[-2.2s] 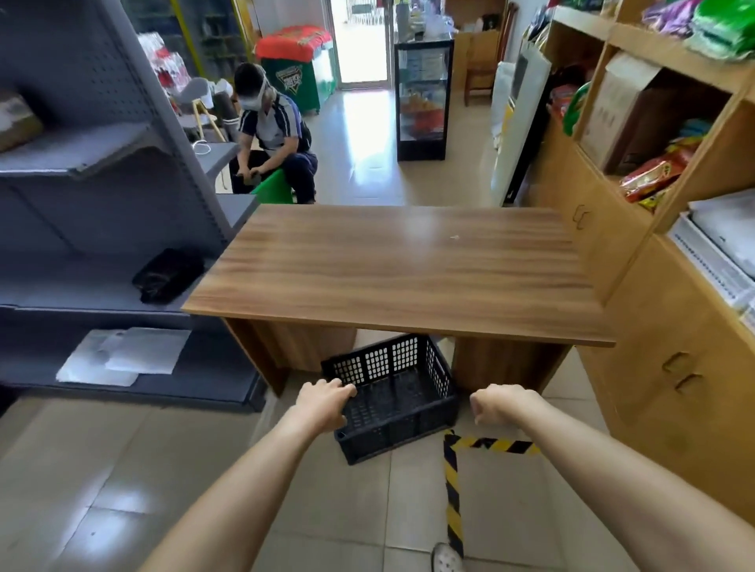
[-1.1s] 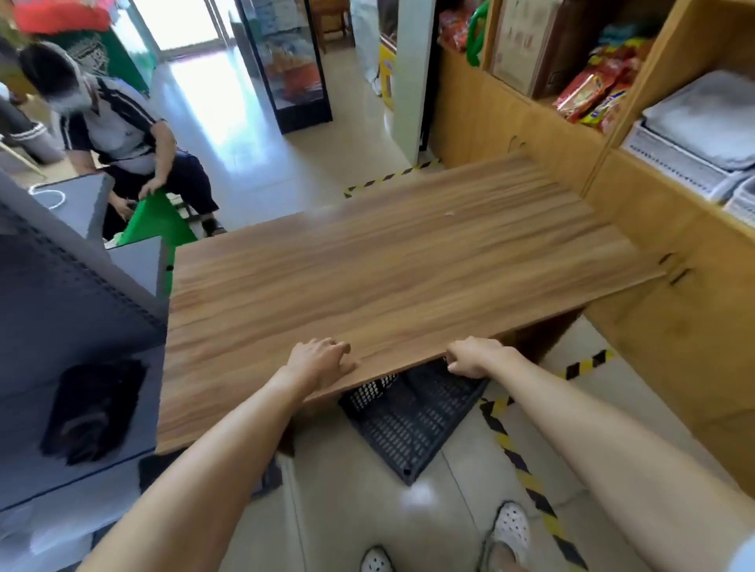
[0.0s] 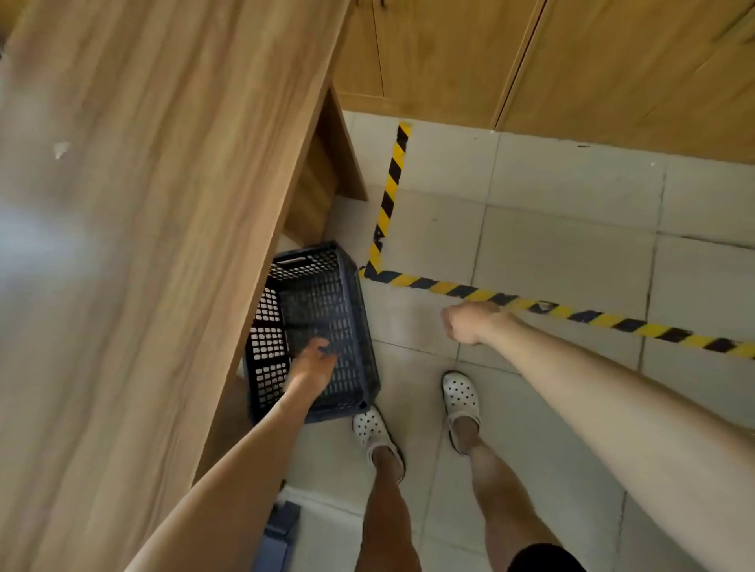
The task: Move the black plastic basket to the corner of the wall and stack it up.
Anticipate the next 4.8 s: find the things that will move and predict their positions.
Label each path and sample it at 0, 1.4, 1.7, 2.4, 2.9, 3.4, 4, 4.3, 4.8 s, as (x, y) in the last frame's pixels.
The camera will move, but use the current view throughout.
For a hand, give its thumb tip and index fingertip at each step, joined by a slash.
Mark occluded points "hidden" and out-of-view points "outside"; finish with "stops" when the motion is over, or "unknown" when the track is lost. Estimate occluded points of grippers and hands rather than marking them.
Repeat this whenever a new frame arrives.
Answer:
black plastic basket: (311, 330) (305, 339) (319, 335) (393, 338) (448, 357) (608, 326) outside outside outside
left hand: (330, 354)/(326, 343) (281, 365)/(247, 347) (297, 360)/(262, 339) (343, 346)/(325, 334) (398, 309)/(380, 309) (614, 230)/(563, 197) outside outside outside
right hand: (459, 326)/(453, 326) (353, 345)/(351, 337) (369, 331)/(366, 332) (446, 349)/(440, 323) (547, 342)/(550, 302) outside outside outside unknown

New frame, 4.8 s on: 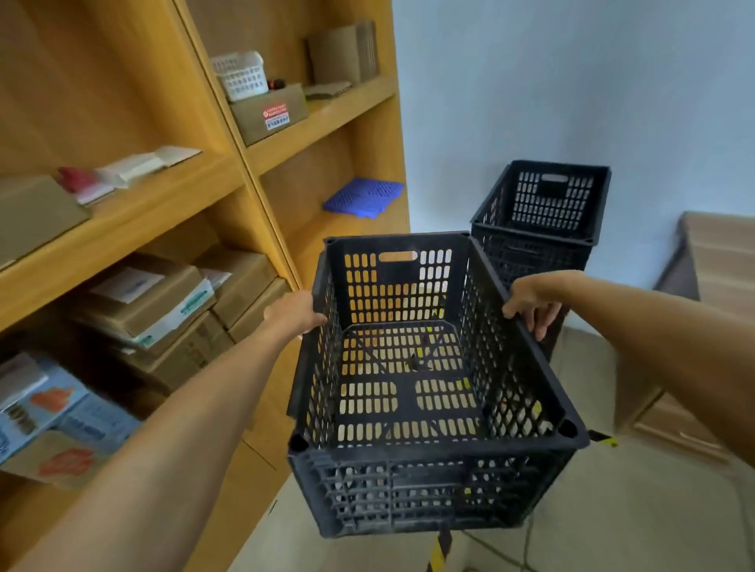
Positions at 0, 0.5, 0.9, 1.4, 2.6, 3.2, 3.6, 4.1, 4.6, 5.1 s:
black plastic basket: (413, 383) (399, 261) (418, 175) (512, 132) (552, 152) (552, 148) (560, 149) (564, 148) (570, 132) (593, 127)
left hand: (327, 316)/(311, 312) (334, 186)/(319, 185) (368, 96)/(354, 96) (470, 63)/(459, 67) (507, 91)/(501, 98) (506, 105)/(498, 98) (502, 123)/(505, 95) (522, 123)/(518, 112) (636, 105)/(626, 103) (694, 86)/(642, 101)
right hand: (508, 316)/(521, 319) (478, 197)/(493, 213) (506, 103)/(521, 113) (609, 74)/(623, 82) (641, 95)/(655, 99) (635, 106)/(646, 104) (642, 107)/(647, 105) (646, 109)/(653, 103) (657, 98)/(649, 97) (673, 96)/(661, 80)

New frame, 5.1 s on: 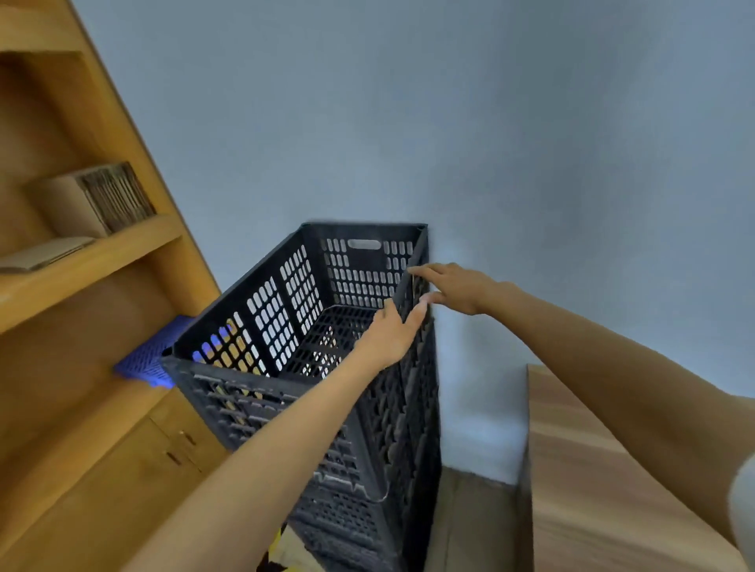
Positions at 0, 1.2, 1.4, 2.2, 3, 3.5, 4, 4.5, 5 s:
black plastic basket: (319, 348) (332, 349) (333, 354) (332, 377) (345, 373) (354, 370) (328, 370) (293, 364) (286, 392)
stack of black plastic baskets: (366, 513) (409, 498) (407, 506) (378, 568) (407, 556) (422, 550) (393, 532) (334, 530) outside
left hand: (426, 302)/(389, 300) (386, 322)/(374, 325) (397, 323)/(378, 329) (401, 362)/(377, 370) (380, 345)/(372, 365) (386, 348)/(372, 360) (301, 365)/(288, 373) (262, 359)/(229, 394) (261, 391)/(228, 410)
right hand: (422, 296)/(412, 268) (398, 302)/(401, 281) (398, 304)/(403, 283) (397, 339)/(410, 298) (399, 335)/(411, 300) (401, 334)/(412, 300) (328, 355)/(351, 316) (305, 354)/(341, 340) (305, 380)/(356, 367)

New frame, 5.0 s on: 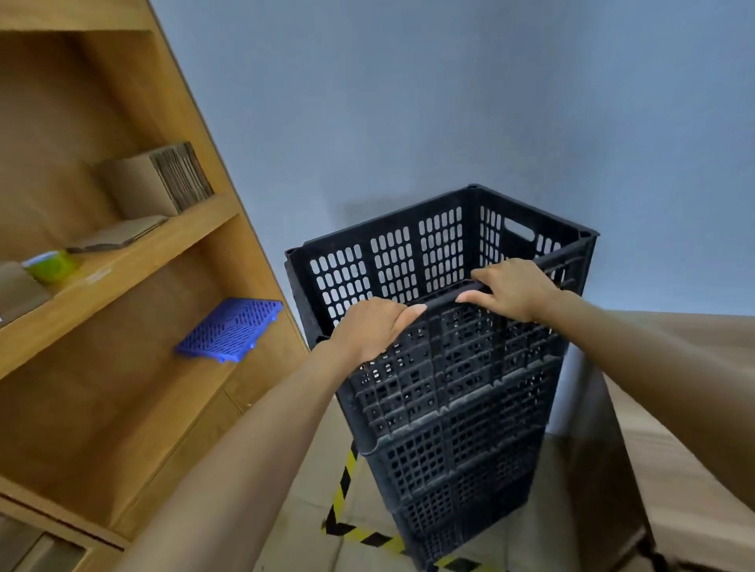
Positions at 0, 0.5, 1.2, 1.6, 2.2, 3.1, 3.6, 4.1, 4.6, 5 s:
black plastic basket: (436, 309) (427, 333) (433, 324) (411, 319) (384, 302) (408, 281) (419, 272) (394, 269) (377, 262) (388, 257)
stack of black plastic baskets: (462, 466) (445, 516) (453, 497) (412, 485) (371, 449) (390, 417) (401, 400) (364, 388) (345, 371) (359, 367)
left hand: (421, 305)/(388, 327) (368, 324)/(336, 347) (344, 313)/(350, 349) (338, 295)/(339, 330) (308, 271)/(309, 298) (357, 264)/(355, 293) (377, 263)/(375, 288) (354, 259)/(345, 277) (333, 239)/(326, 257) (344, 237)/(341, 259)
right hand: (457, 294)/(486, 289) (415, 331)/(461, 326) (438, 320)/(484, 320) (419, 315)/(465, 315) (382, 313)/(408, 296) (430, 285)/(454, 275) (448, 276)/(473, 263) (421, 276)/(448, 262) (389, 269)/(409, 261) (402, 260)/(427, 251)

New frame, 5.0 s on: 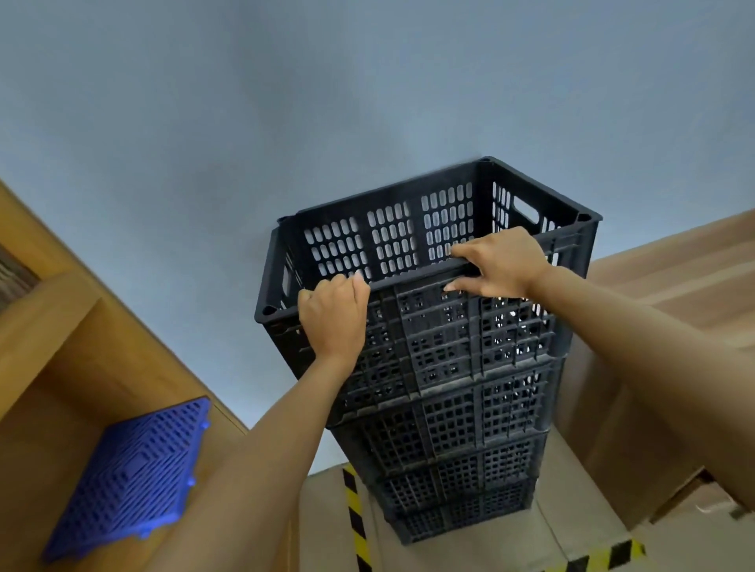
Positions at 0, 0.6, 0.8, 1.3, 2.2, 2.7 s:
black plastic basket: (425, 287) (451, 283) (452, 284) (449, 290) (448, 300) (455, 298)
stack of black plastic baskets: (451, 458) (512, 457) (525, 460) (524, 468) (504, 460) (514, 464)
left hand: (348, 279)/(353, 312) (360, 289)/(368, 317) (355, 292)/(364, 314) (402, 289)/(385, 307) (398, 316)/(376, 291) (399, 347)/(384, 285)
right hand: (445, 284)/(472, 263) (462, 288)/(482, 265) (463, 289)/(479, 262) (481, 269)/(470, 248) (508, 296)/(490, 250) (537, 290)/(505, 239)

